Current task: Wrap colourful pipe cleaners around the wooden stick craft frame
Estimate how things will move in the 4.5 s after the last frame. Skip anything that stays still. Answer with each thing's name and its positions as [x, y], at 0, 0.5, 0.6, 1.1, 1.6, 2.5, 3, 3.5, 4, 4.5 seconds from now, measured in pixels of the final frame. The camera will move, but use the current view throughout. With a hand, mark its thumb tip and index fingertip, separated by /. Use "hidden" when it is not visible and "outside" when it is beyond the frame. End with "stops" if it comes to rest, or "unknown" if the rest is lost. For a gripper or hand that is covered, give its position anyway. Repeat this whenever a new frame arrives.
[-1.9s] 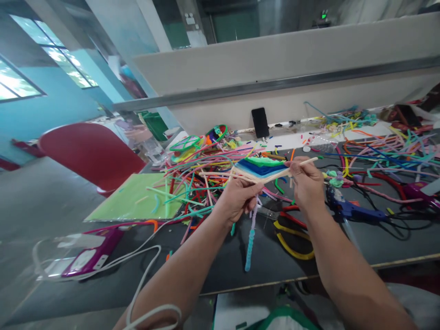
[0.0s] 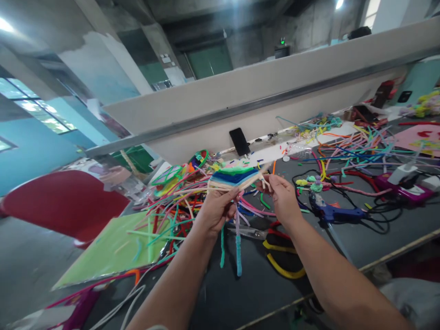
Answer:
woven pipe cleaner craft on stick frame: [236, 178] [235, 181] [235, 181] [236, 182] [238, 182] [237, 183] [238, 182] [241, 180] [253, 182] [245, 192]
left hand: [243, 188]/[239, 196] [242, 191]/[239, 199] [241, 191]/[239, 200] [243, 192]/[241, 202] [243, 193]/[242, 202] [241, 192]/[239, 201] [239, 192]/[240, 203] [241, 192]/[238, 199] [262, 191]/[262, 177] [261, 192]/[259, 188]
right hand: [271, 176]/[262, 178] [261, 183]/[259, 186] [260, 184]/[258, 185] [260, 184]/[263, 183] [267, 181]/[266, 188] [263, 185]/[264, 187] [266, 187]/[267, 185] [265, 183]/[266, 183] [265, 182]/[266, 183] [259, 188]/[262, 191]

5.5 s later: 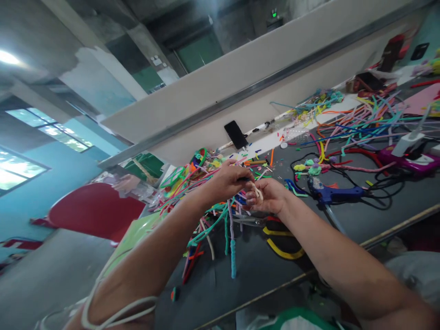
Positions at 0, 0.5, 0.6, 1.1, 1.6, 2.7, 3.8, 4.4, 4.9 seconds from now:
woven pipe cleaner craft on stick frame: [238, 194] [225, 192] [221, 191] [224, 194] [219, 198] [224, 214] [215, 207] [189, 217] [194, 209]
left hand: [250, 184]/[253, 185] [246, 183]/[245, 184] [244, 182]/[242, 184] [242, 186]/[245, 186] [241, 187]/[241, 188] [244, 193]/[238, 196] [234, 188]/[233, 190] [203, 189]/[206, 189] [196, 178]/[204, 179]
right hand: [251, 191]/[249, 187] [251, 175]/[251, 180] [246, 184]/[246, 181] [249, 191]/[241, 182] [246, 184]/[248, 187] [245, 186]/[250, 190] [255, 172]/[259, 169] [254, 192]/[253, 181] [285, 238]/[269, 218]

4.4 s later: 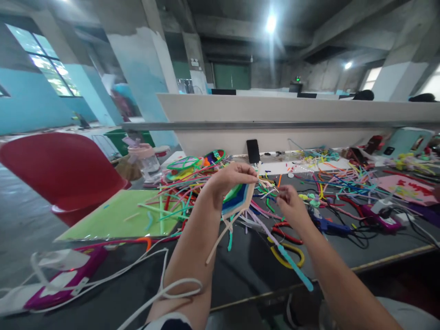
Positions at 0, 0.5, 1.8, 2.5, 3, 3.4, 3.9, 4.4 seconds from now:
woven pipe cleaner craft on stick frame: [237, 197] [233, 194] [231, 186] [247, 189] [252, 203] [254, 206] [269, 207] [272, 211]
scissors with red and yellow handles: [281, 240] [278, 238] [306, 239] [311, 235] [314, 233] [318, 232] [310, 237] [306, 231]
left hand: [259, 181]/[257, 182] [250, 171]/[249, 174] [233, 148]/[237, 157] [252, 170]/[250, 172] [273, 181]/[266, 184] [279, 186]/[271, 190] [286, 193]/[281, 195] [290, 193]/[284, 195]
right hand: [277, 200]/[277, 191] [288, 249]/[276, 228] [304, 252]/[292, 243] unknown

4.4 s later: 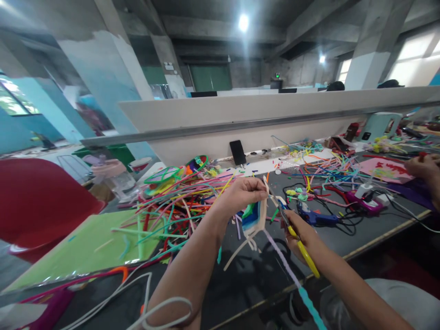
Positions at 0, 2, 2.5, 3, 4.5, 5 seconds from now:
woven pipe cleaner craft on stick frame: [252, 217] [239, 200] [238, 202] [221, 208] [238, 189] [239, 188]
scissors with red and yellow handles: [291, 230] [279, 217] [273, 218] hidden [262, 235] [262, 235]
left hand: [269, 195]/[264, 197] [242, 169]/[238, 171] [246, 174]/[242, 177] [237, 181]/[236, 184] [238, 196]/[238, 191] [237, 195]/[237, 190]
right hand: [290, 237]/[278, 219] [269, 217]/[270, 208] [263, 225]/[265, 213] unknown

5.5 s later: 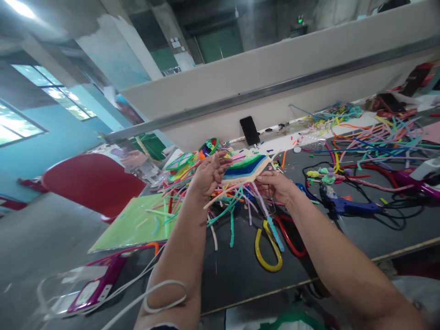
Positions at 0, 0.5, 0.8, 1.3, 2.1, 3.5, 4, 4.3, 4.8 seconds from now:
woven pipe cleaner craft on stick frame: [246, 170] [267, 152] [262, 153] [251, 157] [250, 158] [280, 194] stops
left hand: [221, 155]/[225, 155] [244, 168]/[241, 165] [255, 170]/[254, 171] [251, 167]/[248, 170] [250, 168]/[249, 172] [270, 197]/[264, 204] [267, 190]/[264, 196] stops
right hand: [256, 179]/[258, 179] [272, 163]/[272, 162] [268, 166]/[267, 164] [264, 169]/[264, 164] [276, 161]/[275, 165] [271, 186]/[270, 182] [268, 185]/[265, 182] [266, 185]/[262, 181] [263, 179]/[261, 173]

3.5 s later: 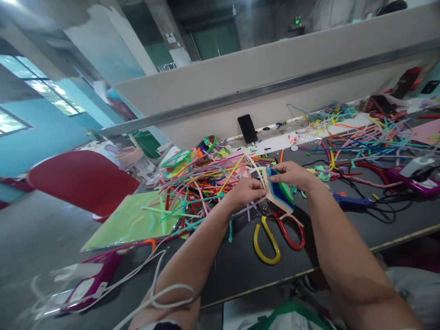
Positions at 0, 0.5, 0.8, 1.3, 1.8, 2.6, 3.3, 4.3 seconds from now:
left hand: [268, 192]/[262, 199] [266, 185]/[263, 192] [265, 184]/[262, 191] [266, 184]/[261, 192] [267, 184]/[260, 193] [261, 180]/[258, 186] [256, 176]/[259, 173] [254, 174]/[255, 179]
right hand: [270, 181]/[269, 178] [266, 180]/[264, 178] [264, 180]/[261, 177] [262, 175]/[259, 170] [263, 175]/[264, 177] [262, 175]/[263, 180] [262, 177]/[261, 181] [258, 179]/[268, 184]

